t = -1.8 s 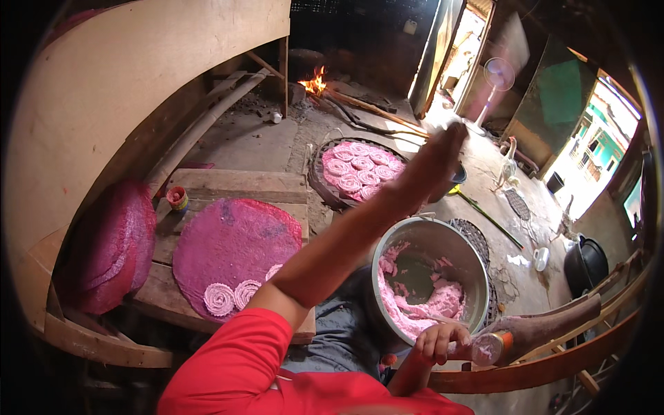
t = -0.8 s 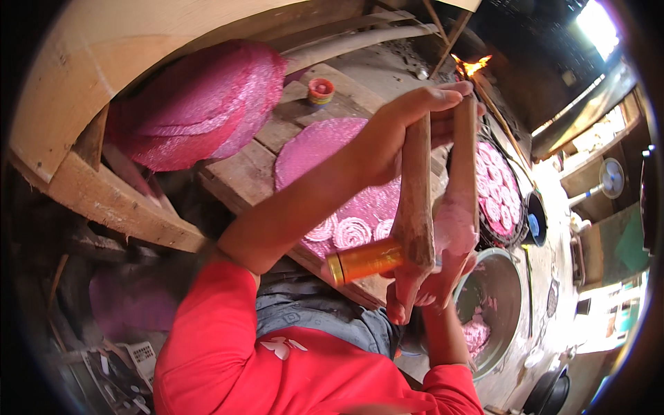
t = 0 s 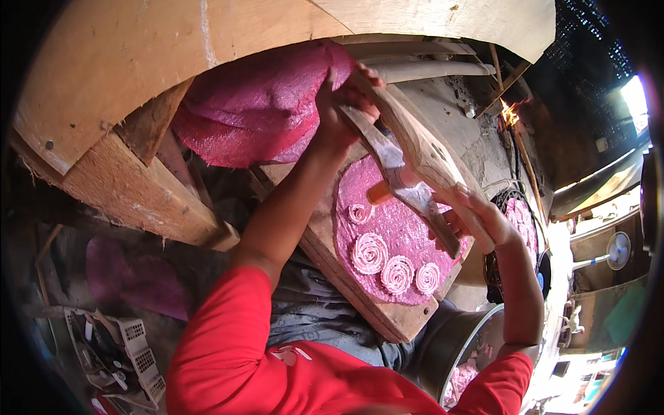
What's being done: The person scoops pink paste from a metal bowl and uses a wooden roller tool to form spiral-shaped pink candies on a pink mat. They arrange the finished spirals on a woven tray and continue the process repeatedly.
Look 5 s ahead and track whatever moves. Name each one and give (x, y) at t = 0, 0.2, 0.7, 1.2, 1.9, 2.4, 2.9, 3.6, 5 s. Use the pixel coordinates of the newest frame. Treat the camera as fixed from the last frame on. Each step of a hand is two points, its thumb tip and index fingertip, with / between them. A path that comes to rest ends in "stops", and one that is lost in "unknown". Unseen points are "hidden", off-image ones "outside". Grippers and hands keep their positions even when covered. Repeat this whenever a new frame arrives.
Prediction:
wooden press body with orange tube: (407, 189) (410, 193) (417, 189) (423, 188) (447, 201) (436, 212) (436, 205) (448, 204) (461, 237)
wooden press plunger: (431, 161) (438, 167) (447, 177) (454, 182) (477, 203) (463, 206) (457, 191) (466, 195) (479, 231)
left hand: (318, 67)/(355, 65) (324, 67)/(361, 67) (355, 69)/(387, 80) (380, 159)/(382, 169) (363, 199)/(362, 177) (404, 89)/(436, 110) (388, 90)/(414, 109) (410, 89)/(442, 110) (440, 113)/(466, 144)
right hand: (454, 196)/(430, 205) (467, 196)/(441, 216) (468, 210)/(453, 223) (466, 224)/(444, 226) (483, 251)/(462, 243) (482, 225)/(444, 244) (480, 220)/(457, 247) (482, 223)/(466, 248) (493, 249)/(461, 273)

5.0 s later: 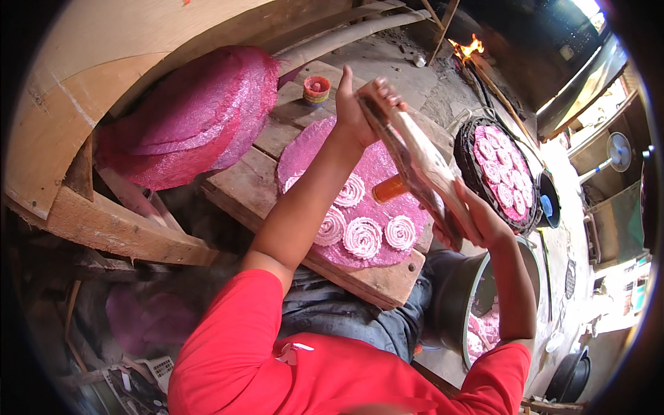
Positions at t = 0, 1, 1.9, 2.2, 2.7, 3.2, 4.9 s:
wooden press body with orange tube: (412, 178) (421, 187) (433, 166) (448, 168) (458, 187) (517, 225) (319, 324)
wooden press plunger: (431, 166) (432, 171) (447, 157) (465, 161) (478, 184) (540, 223) (330, 305)
left hand: (343, 66)/(377, 83) (345, 87)/(366, 105) (401, 147)/(392, 151) (380, 171)/(369, 155) (355, 176)/(349, 167) (319, 265)/(320, 257) (357, 293)/(373, 295)
right hand: (458, 181)/(433, 217) (456, 183)/(458, 227) (468, 175)/(449, 200) (486, 184)/(462, 207) (502, 216)/(468, 233) (538, 260)/(495, 257) (375, 312)/(388, 305)

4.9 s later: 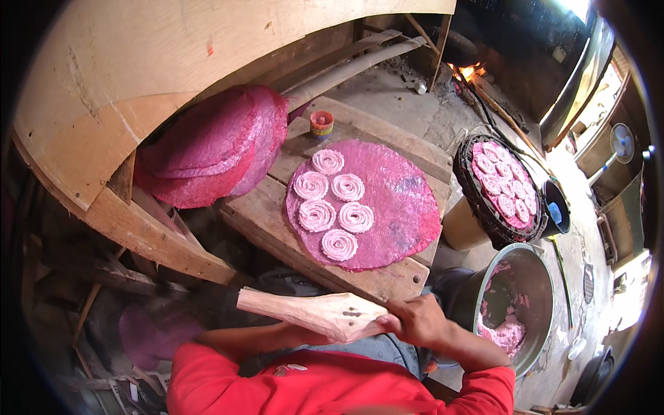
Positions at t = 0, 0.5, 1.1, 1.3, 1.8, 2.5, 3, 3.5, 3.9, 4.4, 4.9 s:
wooden press body with orange tube: (327, 332) (391, 221) (337, 178) (324, 128) (283, 81) (354, 179) (366, 204) (356, 146) (371, 152) (357, 133) (386, 185)
wooden press plunger: (337, 314) (380, 261) (500, 227) (437, 166) (318, 136) (274, 152) (278, 160) (258, 178) (273, 191) (258, 171) (288, 137)
flat paste spatula: hidden hidden (512, 348) (512, 348) (494, 345) (505, 304) (434, 216) (469, 125) (406, 124) (405, 189) (441, 215)
left hand: (363, 303)/(378, 304) (379, 280)/(377, 279) (373, 198)/(381, 184) (341, 128)/(345, 125) (300, 102)/(288, 66) (365, 176)/(352, 162) (375, 192)/(366, 178) (367, 152)/(363, 141) (386, 154)/(372, 144) (372, 131)/(354, 119) (392, 174)/(383, 162)
right hand: (380, 319)/(393, 313) (364, 288)/(371, 218) (586, 204)/(579, 195) (523, 221)/(506, 204) (494, 351)/(497, 352) (514, 328)/(519, 328) (457, 240)/(452, 222) (486, 221)/(484, 174) (407, 212)/(412, 175) (417, 244)/(418, 219) (453, 243)/(445, 211)

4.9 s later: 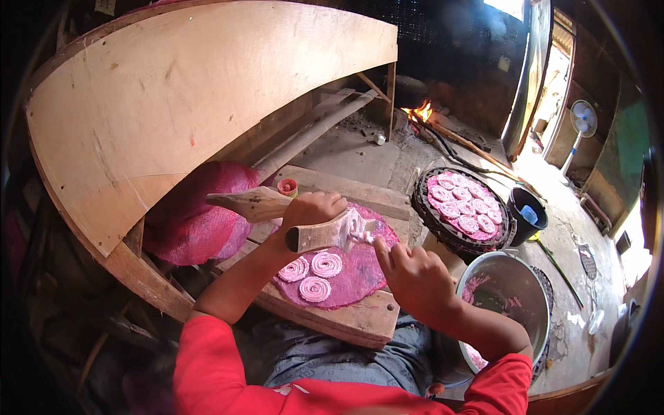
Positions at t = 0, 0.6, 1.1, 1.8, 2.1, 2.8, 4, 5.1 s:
wooden press body with orange tube: (340, 230) (235, 169) (298, 248) (348, 323) (372, 296) (374, 254) (400, 251) (337, 245)
wooden press plunger: (257, 203) (302, 222) (412, 286) (366, 300) (413, 269) (396, 235) (420, 238) (355, 227)
flat paste spatula: (365, 238) (477, 310) (482, 313) stops
left hand: (343, 220)/(334, 212) (273, 180)/(269, 166) (319, 250)/(316, 245) (371, 346)/(377, 335) (342, 265)/(353, 225) (326, 190)/(347, 186) (336, 183)/(357, 182) (259, 169)/(289, 170)
right hand: (400, 262)/(386, 238) (474, 305)/(474, 302) (438, 272)/(392, 281) (366, 331)/(373, 288) (433, 285)/(374, 334) (421, 238)/(400, 281) (457, 244)/(431, 277) (390, 231)/(368, 268)

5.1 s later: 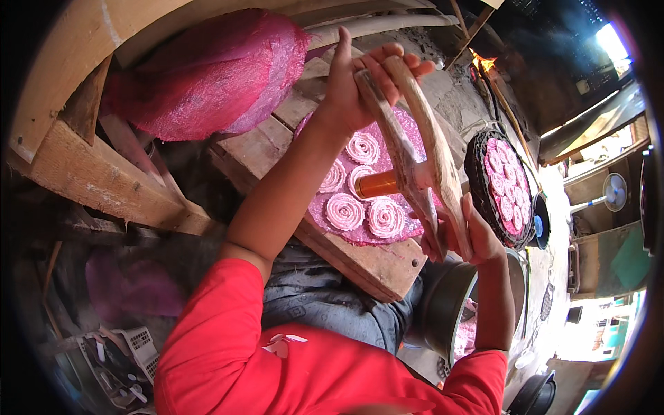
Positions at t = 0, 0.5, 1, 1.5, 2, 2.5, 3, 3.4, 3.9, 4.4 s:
wooden press body with orange tube: (410, 178) (375, 173) (377, 194) (349, 189) (257, 266) (270, 279) (277, 283) (275, 283) (305, 243) (367, 200)
wooden press plunger: (444, 168) (402, 158) (413, 180) (390, 180) (280, 293) (288, 295) (290, 301) (292, 301) (336, 241) (391, 188)
round pink mat with spirals: (365, 176) (365, 176) (365, 176) (365, 176) (365, 176) (365, 176) (371, 169) (350, 175) (346, 182) (346, 182)
left hand: (338, 30)/(389, 51) (299, 52)/(333, 61) (295, 73)/(319, 78) (259, 47)/(272, 57) (132, 140)/(188, 264) (167, 184)/(242, 273) (164, 186)/(234, 276) (172, 180)/(242, 269) (173, 78)/(217, 133) (292, 92)/(319, 105)
right hand: (469, 190)/(422, 217) (433, 187)/(416, 200) (443, 200)/(387, 213) (378, 217)/(357, 223) (374, 212)/(366, 203) (451, 207)/(452, 191) (420, 232)/(415, 217) (345, 248)/(352, 239) (402, 255)/(367, 234) (425, 207)/(408, 246)

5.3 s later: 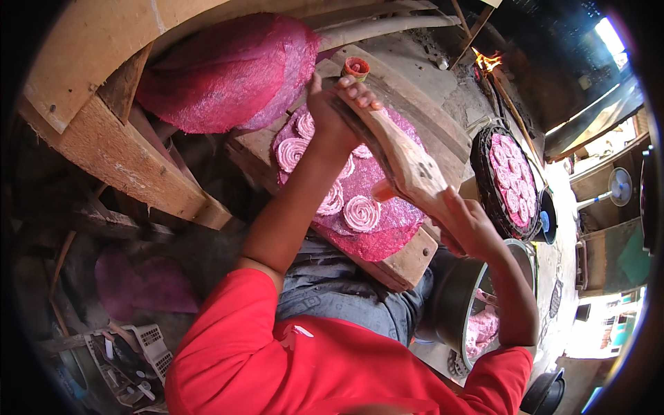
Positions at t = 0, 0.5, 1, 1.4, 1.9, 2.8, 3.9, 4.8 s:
wooden press body with orange tube: (399, 182) (368, 197) (347, 205) (288, 250) (288, 261) (276, 242) (255, 139) (388, 241)
wooden press plunger: (417, 171) (389, 191) (371, 195) (299, 270) (306, 270) (288, 258) (265, 178) (407, 218)
round pink mat with spirals: (353, 182) (353, 182) (353, 182) (353, 182) (353, 182) (381, 166) (372, 193) (416, 176)
low wooden plank table: (353, 171) (353, 171) (353, 171) (351, 166) (361, 154) (373, 154) (369, 173) (418, 146)
left hand: (314, 73)/(340, 85) (287, 93)/(301, 109) (254, 85)/(259, 113) (178, 154)/(229, 250) (227, 145)/(253, 229) (255, 143)/(265, 211) (180, 8)/(163, 100) (418, 248)/(443, 235)
right hand: (448, 190)/(440, 232) (429, 192)/(382, 213) (364, 226)/(368, 206) (448, 234)/(444, 233) (444, 228)/(425, 229) (460, 213)/(449, 210) (453, 254)/(438, 261) (452, 226)/(450, 236)

